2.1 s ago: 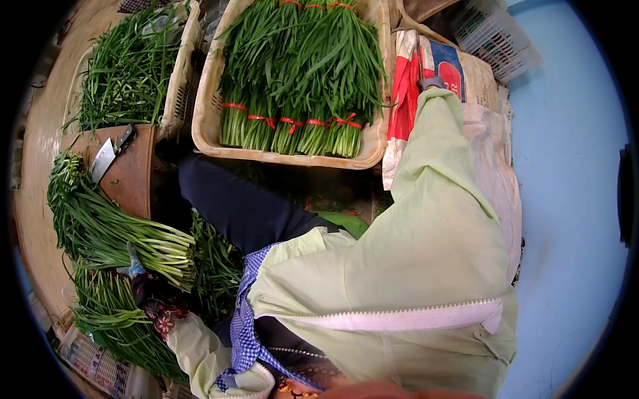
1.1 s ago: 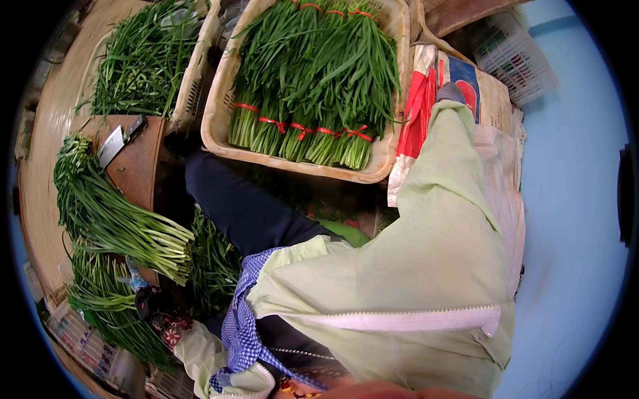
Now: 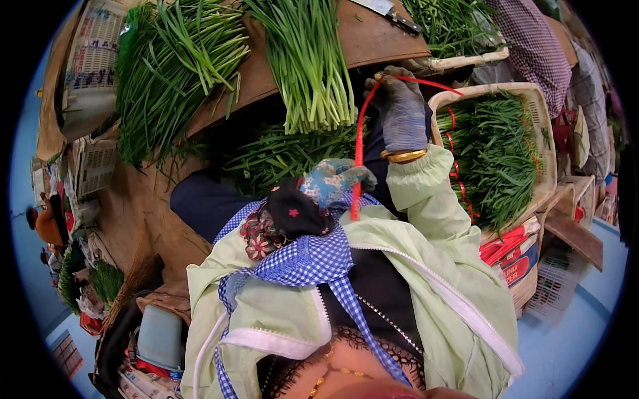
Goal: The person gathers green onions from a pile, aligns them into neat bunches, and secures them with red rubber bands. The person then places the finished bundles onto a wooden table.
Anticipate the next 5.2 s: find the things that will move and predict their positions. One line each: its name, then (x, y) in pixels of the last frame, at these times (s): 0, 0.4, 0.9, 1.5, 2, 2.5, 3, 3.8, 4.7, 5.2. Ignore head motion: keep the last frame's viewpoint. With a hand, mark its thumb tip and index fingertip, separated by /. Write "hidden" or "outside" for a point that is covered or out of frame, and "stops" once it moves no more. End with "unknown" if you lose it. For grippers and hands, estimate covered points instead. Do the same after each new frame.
bunch of green onions: (305, 45) (305, 45) (305, 45) (305, 45) (305, 45) (305, 45) (305, 45) (309, 41) (324, 32) (353, 41)
red tie band: (361, 115) (351, 118) (357, 138) (372, 96) (355, 54) (364, 77) (315, 71) (344, 82) (332, 86) (360, 78)
left hand: (362, 171)/(372, 174) (312, 174)/(321, 175) (299, 164)/(305, 163) (279, 127)/(283, 129) (285, 56)/(285, 54) (283, 81)/(282, 79) (285, 92)/(284, 91) (306, 100)/(292, 99) (356, 94)/(343, 72) (340, 84)/(334, 69)
right hand: (388, 78)/(391, 71) (409, 110)/(407, 100) (379, 117)/(377, 121) (365, 96)/(364, 99) (347, 66)/(350, 66) (367, 72)/(369, 70) (315, 72)/(309, 66) (293, 99)/(287, 95) (342, 77)/(340, 76) (385, 66)/(380, 66)

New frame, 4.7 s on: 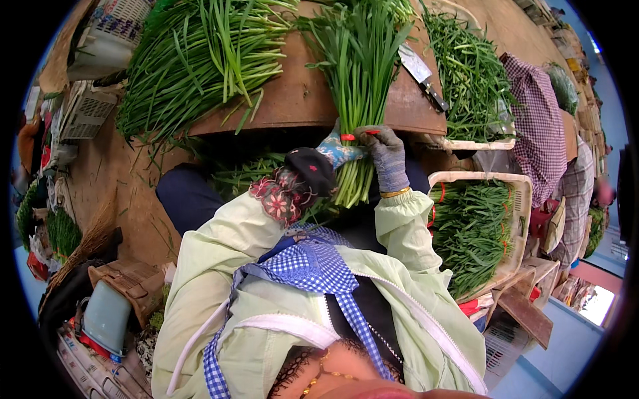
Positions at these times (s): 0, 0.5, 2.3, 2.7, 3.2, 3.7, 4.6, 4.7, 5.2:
bunch of green onions: (359, 80) (398, 103) (401, 34) (374, 25) (299, 80) (308, 65) (304, 70) stops
red tie band: (348, 138) (376, 138) (378, 75) (359, 70) (366, 69) (359, 78) (362, 87) stops
left hand: (367, 151)/(361, 124) (357, 138)/(355, 121) outside outside (295, 108)/(301, 108) (342, 98)/(359, 55) (344, 104)/(358, 58) stops
right hand: (363, 136)/(360, 133) (403, 135)/(398, 132) (405, 80)/(402, 70) (380, 70)/(378, 64) (366, 90)/(363, 90) (356, 107)/(354, 105) (389, 74)/(390, 68) (391, 74)/(393, 69) (414, 79)/(416, 74)

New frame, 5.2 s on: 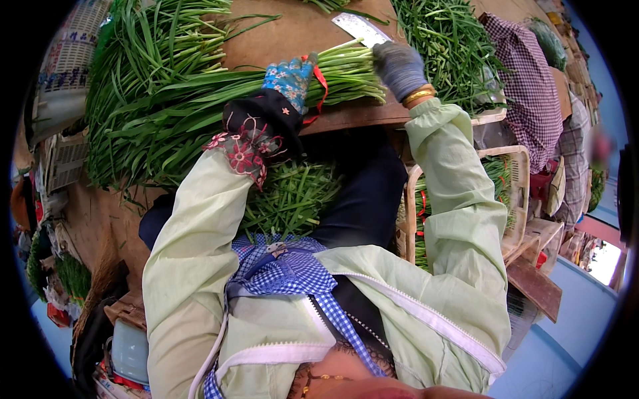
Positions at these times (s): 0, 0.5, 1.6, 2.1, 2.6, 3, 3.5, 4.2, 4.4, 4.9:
right hand: (380, 59)/(383, 54) (359, 58)/(360, 53) (345, 50)/(344, 47) (418, 30)/(419, 25) (366, 47)/(362, 42) (345, 51)/(345, 48) (407, 30)/(407, 25) (354, 50)/(354, 47) (351, 52)/(352, 48) (414, 30)/(416, 26)

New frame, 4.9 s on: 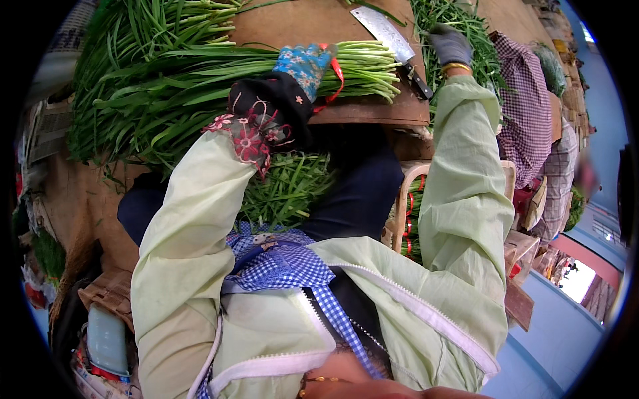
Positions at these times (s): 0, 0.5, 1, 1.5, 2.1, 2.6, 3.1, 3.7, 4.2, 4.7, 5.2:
bunch of green onions: (226, 75) (221, 77) (226, 75) (220, 78) (218, 78) (221, 80) (216, 85) (228, 80) (224, 75) stops
red tie band: (338, 72) (334, 72) (339, 73) (326, 84) (330, 63) (320, 54) (322, 48) (329, 68) (329, 56) (323, 55) (320, 66)
left hand: (310, 89)/(329, 45) (306, 90)/(325, 44) (309, 89)/(328, 44) (307, 84)/(321, 40) (309, 88)/(321, 35) (305, 97)/(301, 98) (319, 89)/(316, 84) (316, 68)/(323, 60) (316, 54)/(317, 52) stops
right hand: (427, 35)/(429, 31) (370, 46)/(371, 43) (420, 41)/(418, 31) (339, 77)/(327, 63) (335, 58)/(331, 53) (334, 59)/(330, 53) (339, 60)/(335, 45) (325, 41)/(325, 39) (336, 52)/(338, 49) (331, 70)/(328, 62) (328, 82)/(327, 76)

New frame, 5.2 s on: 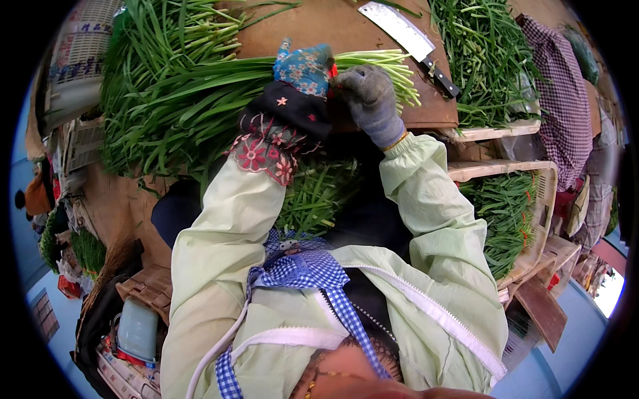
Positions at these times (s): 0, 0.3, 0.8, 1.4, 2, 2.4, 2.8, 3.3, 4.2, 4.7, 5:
bunch of green onions: (243, 88) (230, 84) (369, 87) (241, 102) (232, 100) (220, 96) (225, 94) (227, 90) (245, 103) stops
red tie band: (333, 72) (344, 79) (328, 78) (312, 78) (329, 76) (328, 94) (334, 109) (344, 97) (331, 112) stops
left hand: (330, 62)/(331, 59) (324, 70)/(327, 65) (326, 83)/(328, 80) (363, 101)/(361, 98) (336, 70)/(333, 70) (323, 73)/(331, 61) (328, 84)/(336, 83) (332, 79)/(334, 77) (291, 152)/(300, 145) (173, 83)/(167, 71) (300, 207)/(314, 192)
right hand: (342, 89)/(338, 83) (340, 100)/(332, 92) (283, 88)/(286, 65) (416, 93)/(414, 81) (352, 57)/(359, 50) (345, 84)/(349, 74) (338, 62)/(340, 56) (344, 61)/(344, 57) (302, 51)/(304, 45) (344, 27)/(338, 24) outside

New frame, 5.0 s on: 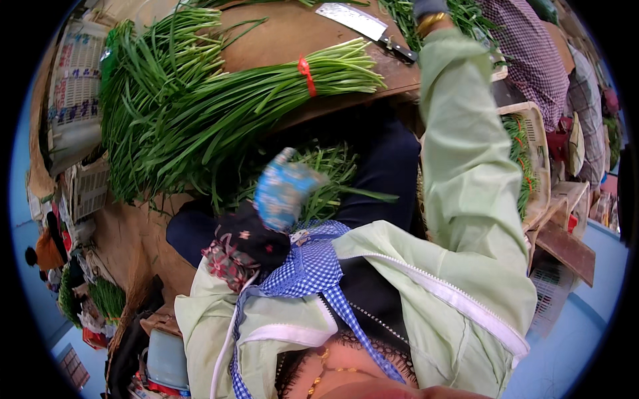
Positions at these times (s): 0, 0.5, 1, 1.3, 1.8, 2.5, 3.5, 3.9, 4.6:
bunch of green onions: (238, 108) (235, 95) (227, 103) (231, 100) (236, 100) (236, 95) (233, 97) (233, 94) (239, 112)
black-handled cleaver: (365, 25) (359, 24) (392, 20) (362, 51) (368, 60) (346, 42) (364, 54) (403, 24) (365, 30)
left hand: (302, 184)/(311, 168) (350, 93)/(352, 38) (344, 66)/(331, 31) (340, 63)/(327, 33) (339, 65)/(330, 44) (336, 68)/(327, 52) (344, 71)/(330, 52) (344, 73)/(330, 54) (340, 164)/(335, 136)
right hand: outside (376, 44)/(376, 37) (401, 46)/(400, 41) (380, 81)/(384, 79) (380, 86)/(388, 88) (356, 71)/(358, 73) (376, 79)/(379, 78) (410, 53)/(413, 50) (317, 73)/(286, 43)

